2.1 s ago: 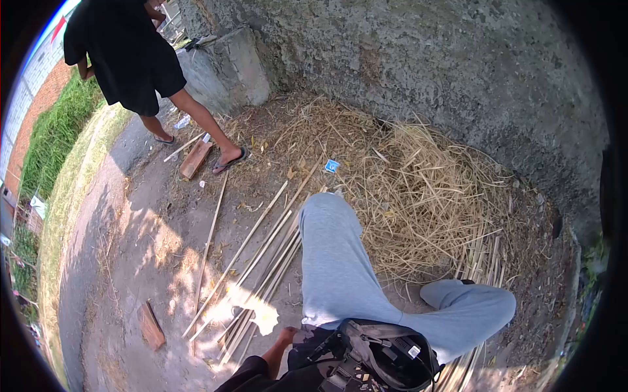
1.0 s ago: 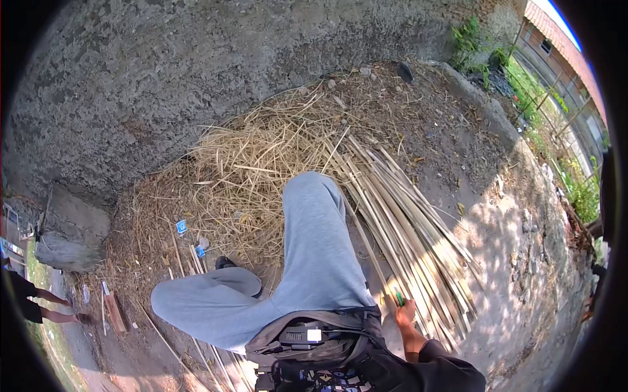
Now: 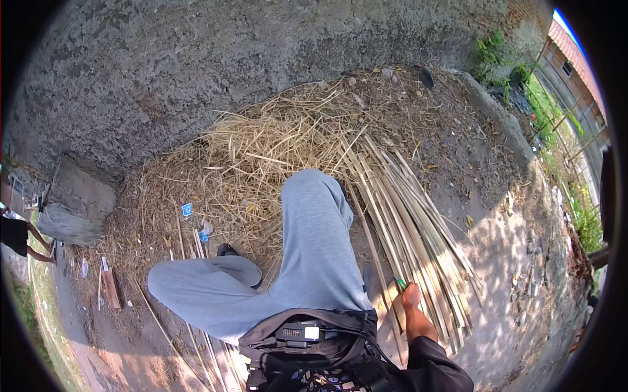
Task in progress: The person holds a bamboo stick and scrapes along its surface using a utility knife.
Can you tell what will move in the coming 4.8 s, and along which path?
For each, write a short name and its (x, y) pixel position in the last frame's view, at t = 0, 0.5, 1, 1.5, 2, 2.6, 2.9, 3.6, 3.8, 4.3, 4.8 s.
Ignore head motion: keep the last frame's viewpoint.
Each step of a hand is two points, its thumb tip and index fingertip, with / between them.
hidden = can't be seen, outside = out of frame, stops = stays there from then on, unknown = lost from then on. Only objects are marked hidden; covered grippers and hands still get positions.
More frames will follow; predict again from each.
long flat bamboo stick: hidden hidden (410, 250) (389, 153) (279, 129) (221, 170) (205, 175) (239, 174) (230, 179) (244, 170) (244, 171)
green utility knife: (402, 284) (415, 286) (417, 276) (424, 198) (353, 139) (237, 147) (326, 112) (302, 142) (301, 141) (303, 139) (297, 139)
right hand: (406, 290)/(408, 287) (414, 295)/(417, 287) (417, 279)/(419, 271) (427, 202)/(426, 188) (344, 147)/(348, 151) (242, 136)/(248, 127) (296, 109)/(297, 124) (282, 133)/(281, 137) (283, 132)/(281, 136) (284, 132)/(282, 135) (276, 135)/(276, 137)

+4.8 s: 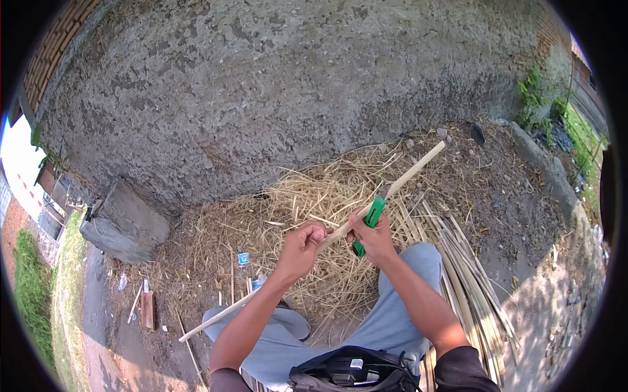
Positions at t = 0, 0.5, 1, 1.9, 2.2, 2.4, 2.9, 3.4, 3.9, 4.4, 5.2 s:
long flat bamboo stick: (319, 248) (318, 248) (320, 247) (290, 242) (290, 243) (294, 244) (296, 259) (302, 264) (304, 261) (313, 270) (312, 268)
green utility knife: (370, 221) (360, 225) (369, 221) (366, 218) (350, 226) (339, 222) (312, 252) (319, 254) (319, 253) (336, 236) (338, 227)
left hand: (322, 231)/(325, 238) (313, 218)/(320, 228) (243, 171)/(250, 172) (284, 254)/(290, 272) (285, 251)/(293, 267) (287, 248)/(299, 258) (294, 263)/(299, 274) (307, 268)/(306, 277) (302, 261)/(309, 272) (308, 277)/(310, 290) (305, 280)/(307, 293)
right hand: (351, 217)/(350, 218) (342, 225)/(341, 225) (350, 220)/(348, 218) (364, 210)/(358, 213) (343, 229)/(346, 224) (338, 227)/(340, 222) (310, 259)/(318, 251) (327, 256)/(329, 254) (329, 254)/(331, 253) (345, 236)/(347, 237) (348, 231)/(349, 232)

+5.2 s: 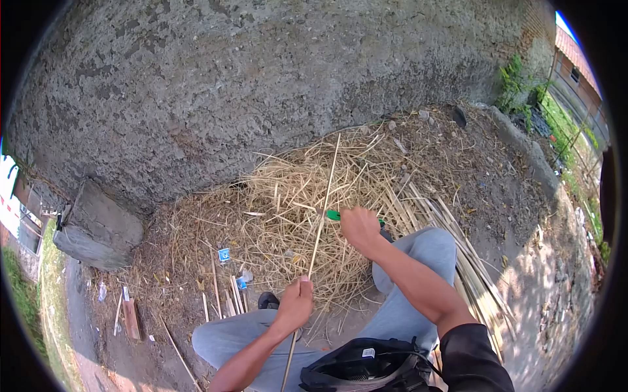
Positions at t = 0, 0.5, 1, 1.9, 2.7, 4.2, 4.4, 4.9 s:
long flat bamboo stick: (312, 265) (313, 281) (297, 321) (276, 281) (303, 253) (301, 264) (298, 260) (301, 271)
green utility knife: (337, 216) (348, 205) (369, 208) (326, 216) (327, 230) (318, 246) stops
left hand: (306, 279)/(310, 293) (303, 301)/(304, 315) (263, 372)/(263, 383) (268, 311)/(277, 303) (301, 264)/(308, 264) (305, 264)/(309, 276) (310, 271)/(301, 277) (305, 284)/(301, 281)
right hand: (348, 219)/(349, 221) (356, 211)/(357, 213) (373, 215)/(374, 214) (327, 224)/(336, 219) (336, 229)/(335, 224) (325, 247)/(329, 246) stops

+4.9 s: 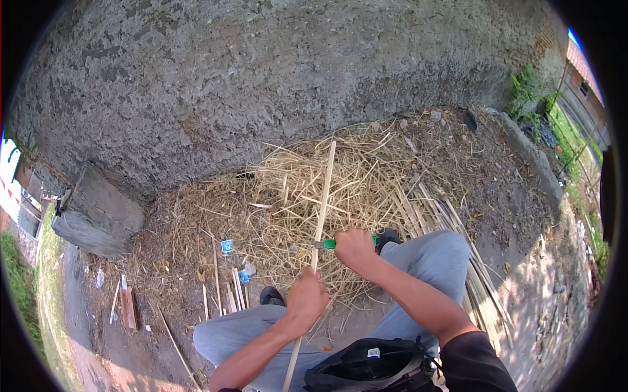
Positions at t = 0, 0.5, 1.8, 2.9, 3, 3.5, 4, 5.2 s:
long flat bamboo stick: (313, 269) (325, 285) (315, 295) (273, 299) (278, 286) (322, 252) (318, 262) (321, 297)
green utility knife: (334, 244) (367, 204) (350, 220) (366, 210) (366, 216) (351, 226) (338, 247) (353, 221)
left hand: (317, 283)/(313, 280) (327, 304)/(324, 303) (317, 319)/(313, 317) (269, 320)/(273, 322) (271, 308)/(277, 311) (314, 261)/(325, 270) (311, 266)/(317, 279) (325, 322)/(316, 320)
right hand: (340, 241)/(343, 243) (372, 212)/(373, 213) (359, 221)/(362, 223) (367, 220)/(371, 218) (362, 226)/(368, 225) (353, 232)/(352, 226) (345, 249)/(342, 244) (362, 221)/(364, 225)

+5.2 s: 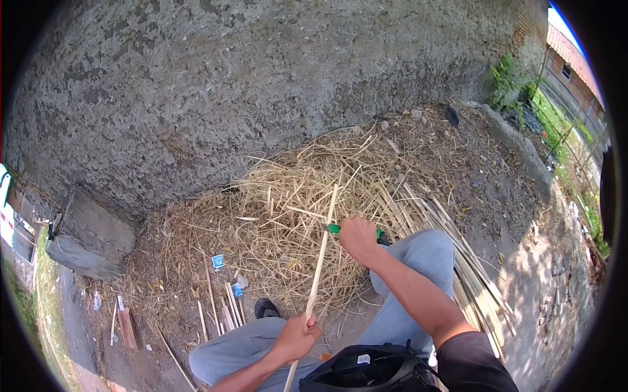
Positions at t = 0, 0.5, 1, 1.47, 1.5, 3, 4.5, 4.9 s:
long flat bamboo stick: (310, 306) (308, 332) (281, 297) (302, 259) (303, 261) (303, 305) (294, 240) (288, 249)
green utility knife: (337, 228) (363, 215) (331, 234) (324, 250) (324, 250) (338, 217) (360, 206) (357, 218)
left hand: (317, 329)/(308, 329) (311, 362)/(299, 366) (281, 311)/(284, 326) (296, 267)/(307, 280) (297, 267)/(308, 281) (298, 313)/(302, 331) (284, 261)/(263, 262) (284, 264)/(268, 256)
right hand: (346, 228)/(348, 231) (366, 218)/(366, 221) (337, 244)/(334, 238) (330, 253)/(328, 248) (330, 254)/(328, 249) (347, 221)/(348, 221) (340, 194)/(332, 203) (340, 200)/(334, 214)

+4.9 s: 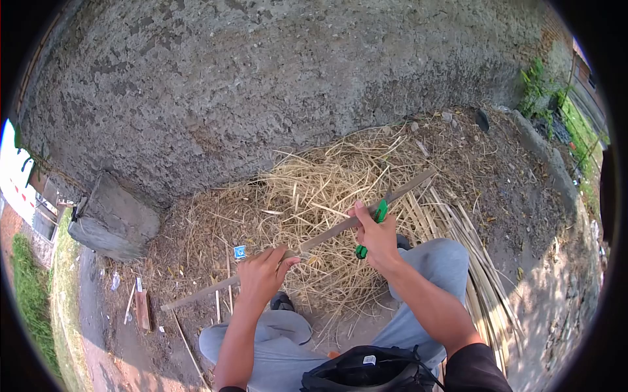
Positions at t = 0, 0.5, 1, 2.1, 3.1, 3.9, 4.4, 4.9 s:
long flat bamboo stick: (304, 247) (301, 229) (305, 233) (304, 228) (323, 249) (332, 211) stops
green utility knife: (375, 221) (410, 202) (460, 195) (458, 195) (464, 193) (454, 199) stops
left hand: (299, 262)/(284, 252) (227, 251)/(194, 232) (142, 258)/(142, 256) (152, 252)/(163, 248) (152, 254)/(160, 257) (159, 257)/(171, 252) (152, 257)/(164, 254) (153, 256)/(165, 253)
right hand: (360, 203)/(352, 216) (411, 172)/(401, 184) (480, 164)/(468, 168) (482, 172)/(470, 166) (486, 163)/(475, 165) (472, 166)/(457, 163) (460, 163)/(450, 162) (455, 164)/(451, 167)

